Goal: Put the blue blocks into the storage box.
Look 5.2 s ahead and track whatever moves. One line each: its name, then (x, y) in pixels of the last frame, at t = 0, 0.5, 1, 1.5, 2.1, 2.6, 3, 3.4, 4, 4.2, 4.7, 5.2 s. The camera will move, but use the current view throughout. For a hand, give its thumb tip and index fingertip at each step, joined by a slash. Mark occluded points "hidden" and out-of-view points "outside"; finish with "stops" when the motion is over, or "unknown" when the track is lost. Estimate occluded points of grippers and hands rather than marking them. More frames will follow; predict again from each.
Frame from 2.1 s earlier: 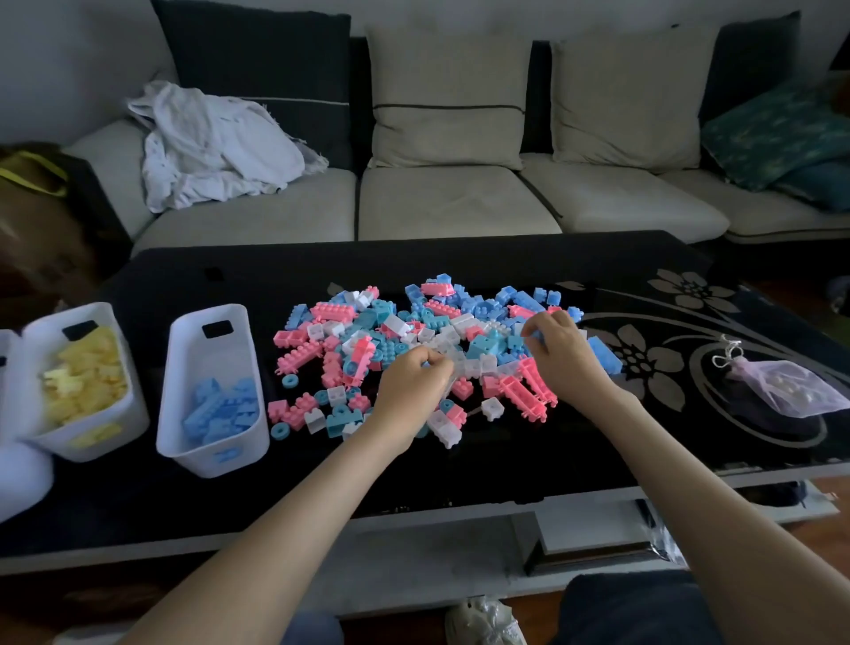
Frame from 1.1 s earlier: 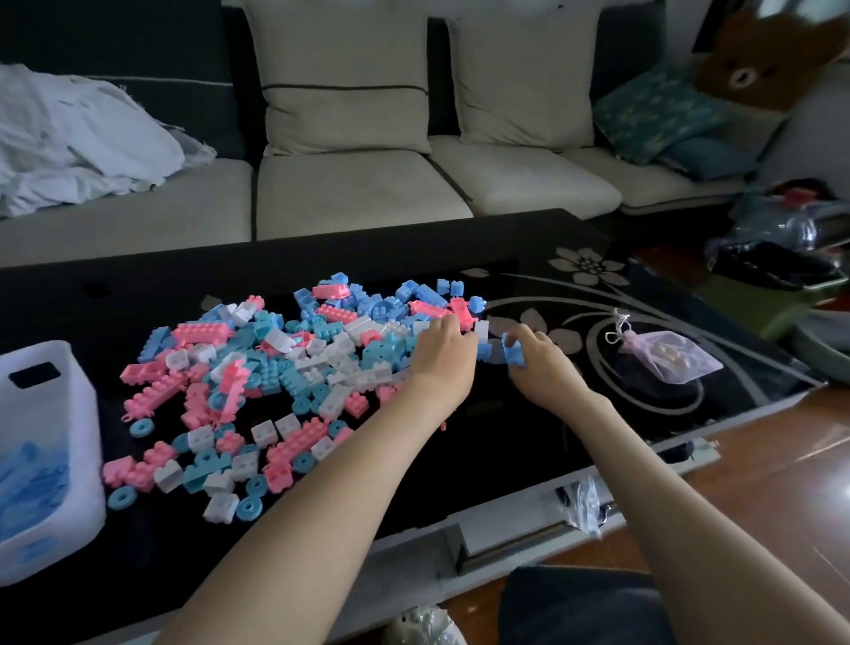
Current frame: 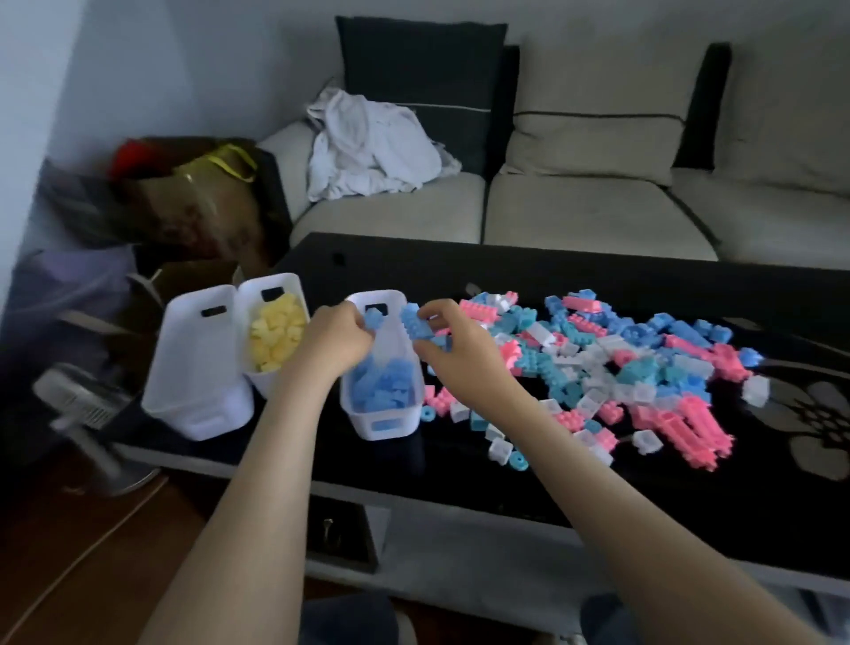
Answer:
bunch of blue blocks: (420, 324) (373, 374) hidden hidden hidden hidden hidden hidden hidden hidden hidden hidden
bunch of blue blocks: hidden hidden hidden (689, 392) (712, 400) (715, 380) (708, 372) (701, 365) (690, 354) (646, 347) (513, 323) hidden
left hand: (367, 326)/(361, 330) (363, 339)/(358, 304) (387, 307)/(398, 285) (651, 373)/(699, 367) (673, 378)/(683, 384) (691, 368)/(699, 368) (681, 382)/(682, 371) (707, 334)/(674, 341) (677, 337)/(675, 331) (679, 332)/(675, 326) (464, 304)/(443, 277) (348, 340)/(351, 304)
right hand: (418, 337)/(418, 309) (369, 366)/(379, 294) (430, 359)/(426, 322) (729, 397)/(706, 379) (696, 407)/(716, 385) (720, 385)/(709, 365) (718, 387)/(701, 378) (716, 366)/(704, 329) (681, 360)/(690, 343) (693, 346)/(691, 353) (493, 294)/(498, 315) (353, 334)/(373, 309)

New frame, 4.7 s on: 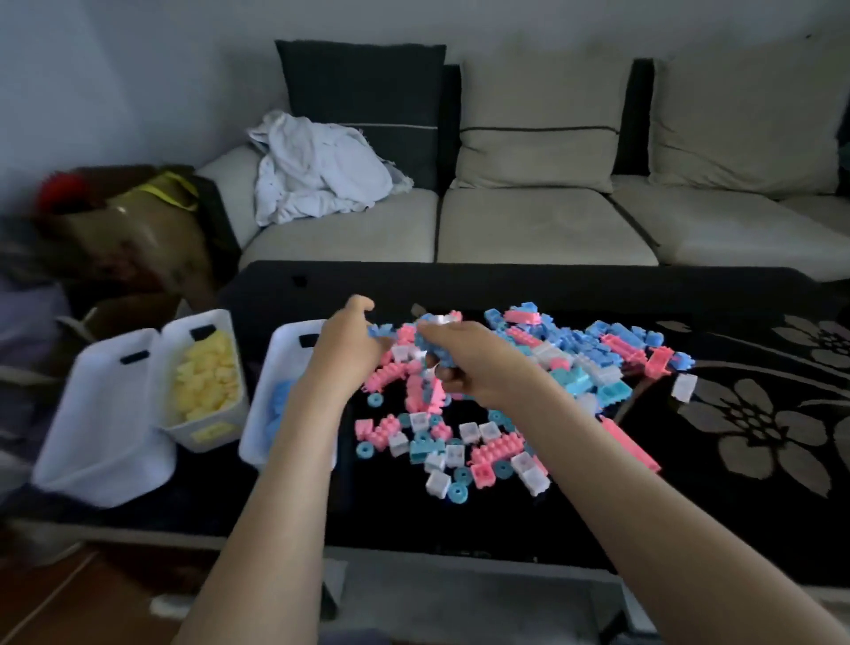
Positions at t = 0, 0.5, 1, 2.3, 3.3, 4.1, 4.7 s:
bunch of blue blocks: hidden hidden hidden hidden (422, 328) (436, 314) (403, 340)
left hand: (392, 332)/(371, 306) (275, 379)/(278, 340) (490, 379)/(515, 354) (516, 380)/(512, 369) (406, 343)/(389, 329) (388, 313)/(374, 304) (392, 320)/(405, 338)
right hand: (415, 323)/(421, 344) (275, 374)/(300, 344) (559, 374)/(541, 360) (603, 389)/(593, 378) (423, 336)/(418, 324) (431, 322)/(448, 321) (393, 354)/(399, 346)

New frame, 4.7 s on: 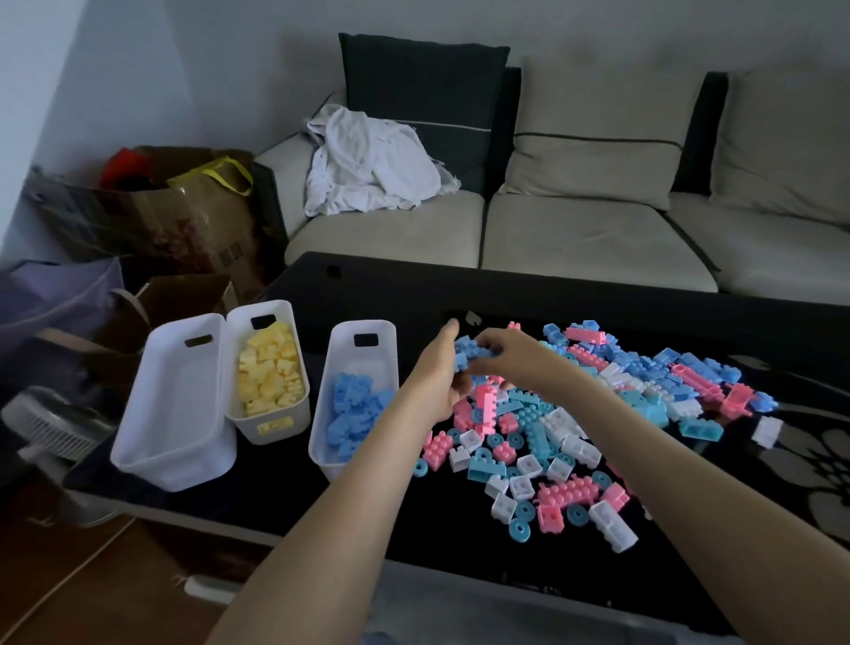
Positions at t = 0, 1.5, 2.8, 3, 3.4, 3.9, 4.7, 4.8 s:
bunch of blue blocks: (470, 351) (374, 350) hidden hidden hidden hidden hidden hidden
left hand: (462, 330)/(474, 350) (332, 365)/(335, 322) (444, 363)/(463, 350) (443, 358)/(451, 358) (460, 362)/(441, 357) (548, 354)/(552, 333) (485, 358)/(480, 340) (447, 357)/(448, 345)
right hand: (459, 364)/(466, 357) (369, 369)/(355, 327) (539, 347)/(517, 337) (561, 342)/(544, 327) (545, 366)/(529, 351) (551, 336)/(544, 344) (506, 332)/(519, 347) (481, 319)/(490, 329)

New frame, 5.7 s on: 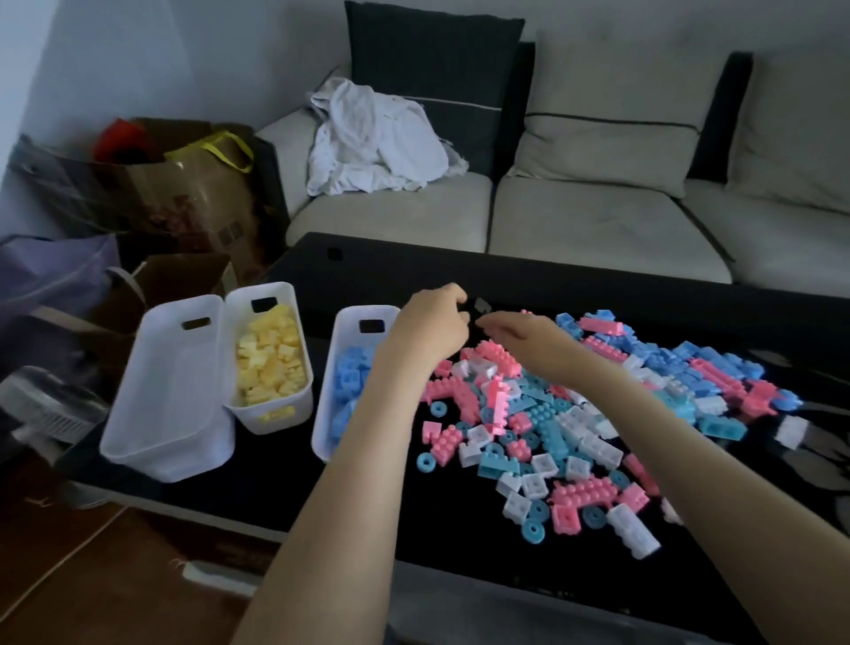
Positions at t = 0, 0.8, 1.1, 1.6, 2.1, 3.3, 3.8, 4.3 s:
bunch of blue blocks: hidden (577, 321) (586, 320) (507, 276) hidden hidden hidden hidden
bunch of blue blocks: hidden hidden hidden hidden hidden (596, 334) (584, 340) (626, 330)
left hand: (459, 308)/(460, 289) (553, 349)/(558, 346) (576, 335)/(568, 325) (504, 298)/(519, 291) (385, 335)/(382, 340) (570, 345)/(576, 336) (571, 325)/(563, 329) (553, 293)/(551, 331)
right hand: (493, 326)/(474, 316) (565, 357)/(548, 346) (596, 312)/(583, 301) (507, 276)/(504, 261) (409, 362)/(399, 320) (611, 333)/(581, 325) (589, 343)/(571, 337) (618, 316)/(611, 310)

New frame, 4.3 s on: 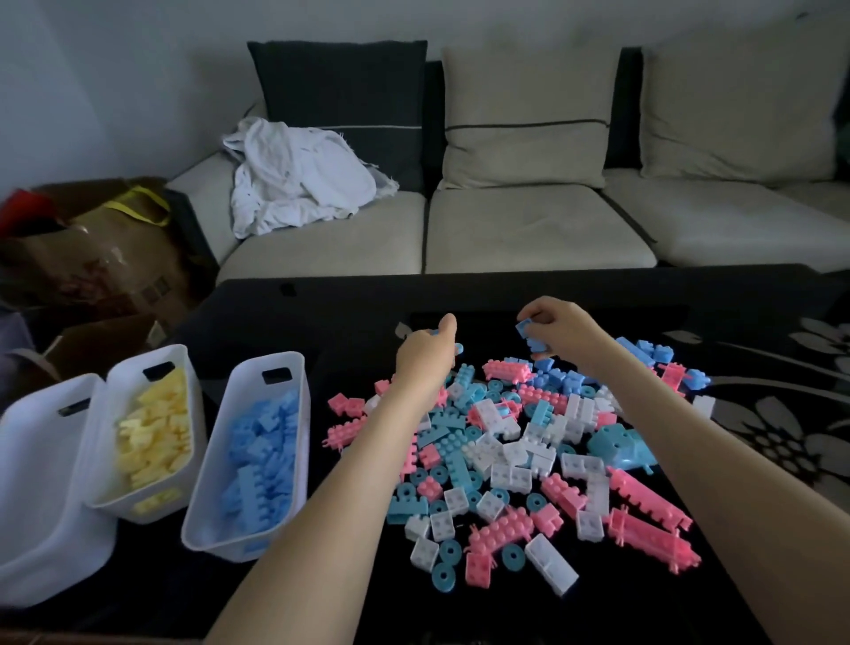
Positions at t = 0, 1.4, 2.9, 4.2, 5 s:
bunch of blue blocks: hidden hidden (547, 368) (466, 345) (272, 406)
left hand: (449, 314)/(455, 352) (331, 395)/(308, 349) (516, 375)/(529, 360) (441, 341)/(447, 341) (260, 433)/(256, 412)
right hand: (524, 325)/(517, 319) (518, 359)/(503, 342) (543, 379)/(540, 366) (468, 323)/(461, 309) (271, 393)/(265, 369)

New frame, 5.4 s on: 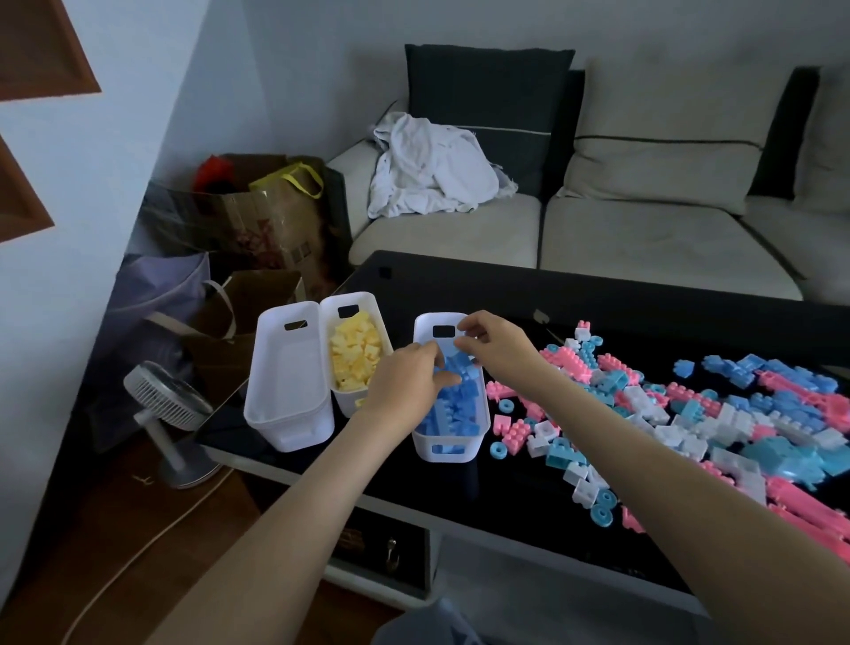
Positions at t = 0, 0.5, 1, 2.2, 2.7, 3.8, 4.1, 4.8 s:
bunch of blue blocks: hidden hidden hidden hidden hidden (800, 404) (811, 421) (808, 429)
left hand: (454, 364)/(439, 358) (454, 348)/(439, 346) (454, 326)/(475, 316) (784, 379)/(797, 376) (750, 396)/(745, 396) (762, 368)/(757, 372) (789, 402)/(754, 398) (775, 388)/(757, 387)
right hand: (456, 335)/(457, 323) (442, 339)/(441, 325) (474, 347)/(466, 327) (832, 381)/(831, 390) (787, 421)/(780, 403) (813, 406)/(794, 403) (788, 422)/(789, 426) (792, 433)/(781, 425)

